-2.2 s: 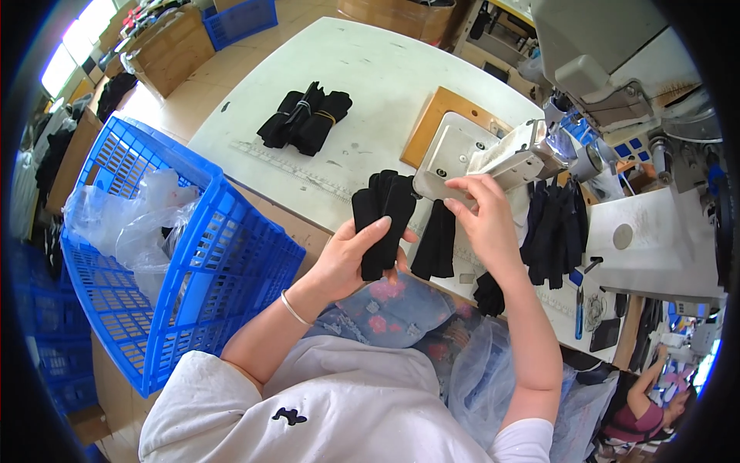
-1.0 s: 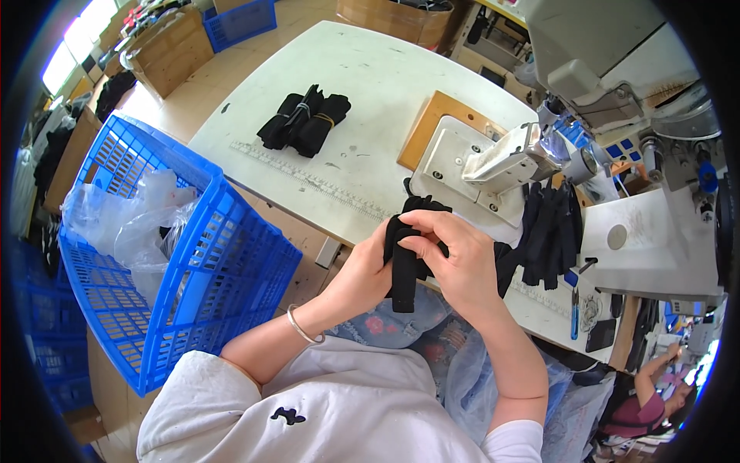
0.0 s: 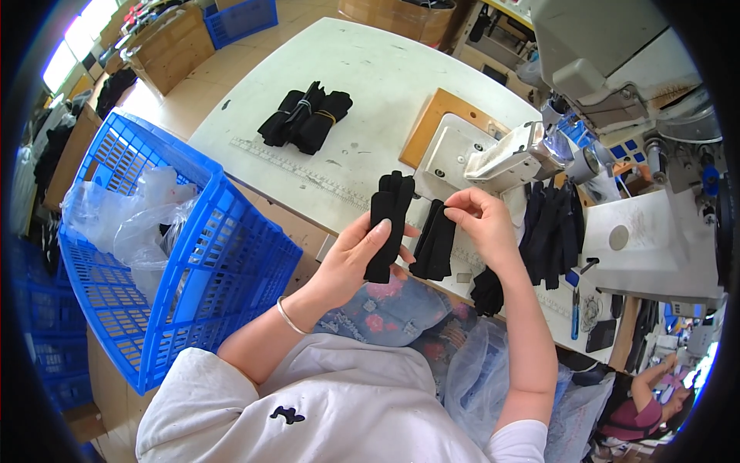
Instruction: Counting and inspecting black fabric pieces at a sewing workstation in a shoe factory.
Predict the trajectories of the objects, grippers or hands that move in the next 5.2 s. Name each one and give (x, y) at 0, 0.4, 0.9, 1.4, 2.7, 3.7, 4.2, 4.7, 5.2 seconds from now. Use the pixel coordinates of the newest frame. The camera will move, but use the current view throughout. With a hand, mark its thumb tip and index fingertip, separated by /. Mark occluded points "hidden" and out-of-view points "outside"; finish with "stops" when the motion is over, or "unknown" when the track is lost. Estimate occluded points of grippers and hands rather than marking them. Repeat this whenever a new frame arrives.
stack of black fabric strips: (388, 223) (404, 234) (407, 230) (373, 211) (405, 232) (398, 228) (399, 230) (396, 229) (404, 234)
left hand: (381, 218)/(403, 218) (403, 239)/(419, 226) (405, 235)/(420, 225) (376, 210)/(390, 202) (404, 235)/(424, 229) (394, 227)/(412, 226) (397, 225)/(415, 227) (385, 218)/(411, 221) (391, 225)/(415, 238)
right hand: (448, 211)/(450, 204) (408, 229)/(422, 213) (433, 222)/(437, 198) (466, 207)/(471, 201) (437, 220)/(441, 200) (419, 227)/(432, 212) (426, 226)/(435, 220) (453, 221)/(455, 198) (426, 228)/(436, 211)

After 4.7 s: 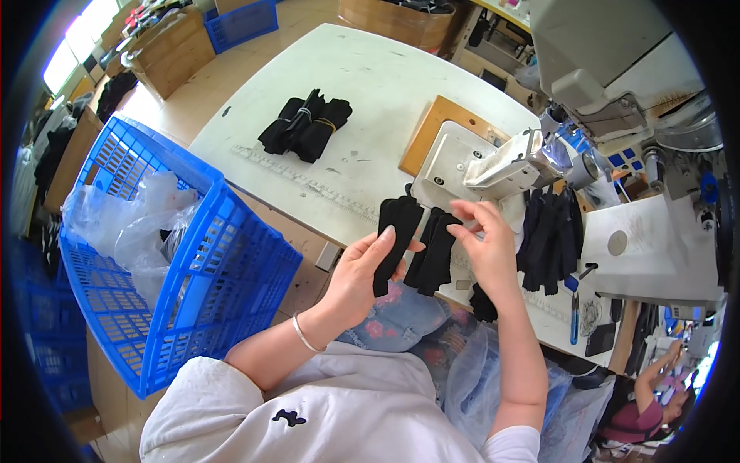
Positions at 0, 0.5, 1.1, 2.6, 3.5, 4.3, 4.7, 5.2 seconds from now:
stack of black fabric strips: (397, 237) (404, 242) (368, 193) (356, 207) stops
bundle of black fabric strips: (432, 252) (432, 252) (432, 252) (396, 259) (469, 338) (384, 294) (410, 320) (375, 256)
white rubber band: hidden hidden hidden hidden hidden (402, 320) (396, 336) hidden
left hand: (385, 226)/(411, 229) (391, 234)/(415, 246) (384, 209)/(374, 176) (405, 271)/(409, 261) (461, 362)/(477, 316) (386, 300)/(390, 303) (397, 349)/(411, 326) (358, 273)/(365, 246)
right hand: (453, 228)/(455, 205) (426, 236)/(436, 219) (451, 227)/(456, 223) (592, 296)/(592, 289) (483, 334)/(490, 329) (421, 361)/(438, 363) (494, 339)/(467, 321) (409, 375)/(432, 331)

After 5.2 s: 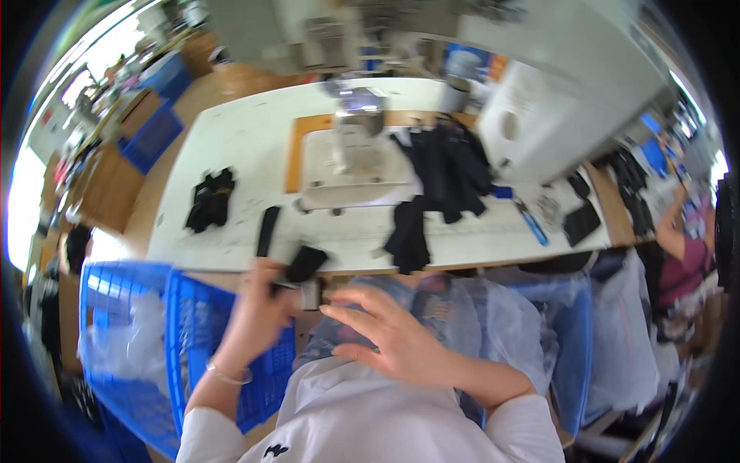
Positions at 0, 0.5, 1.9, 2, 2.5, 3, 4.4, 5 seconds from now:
bundle of black fabric strips: (298, 269) (195, 201) stops
bundle of black fabric strips: (407, 235) (407, 235) (422, 240) (413, 230) (408, 227) (389, 235) (370, 231) (403, 239)
left hand: (285, 286)/(281, 264) (184, 195)/(183, 198) (416, 257)/(410, 236) (416, 254)/(408, 233) (401, 248)/(389, 217) (400, 228)/(407, 225) (389, 239)/(395, 231) (386, 253)/(386, 229)
right hand: (346, 348)/(339, 300) (549, 209)/(551, 203) (494, 231)/(498, 227) (477, 236)/(478, 229) (423, 226)/(433, 223) (404, 225)/(414, 215) (444, 239)/(451, 237) (436, 251)/(430, 207)

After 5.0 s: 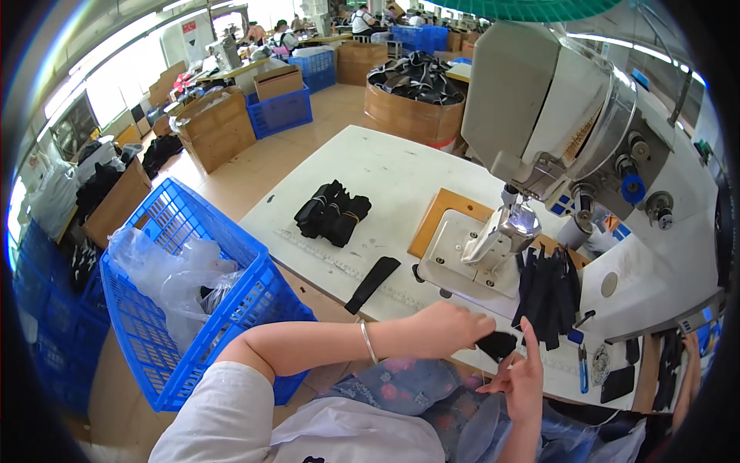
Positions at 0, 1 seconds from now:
bundle of black fabric strips: (493, 343) (363, 209)
left hand: (470, 346)/(481, 327) (380, 219)/(370, 206)
right hand: (515, 364)/(523, 325) (516, 397)/(517, 384)

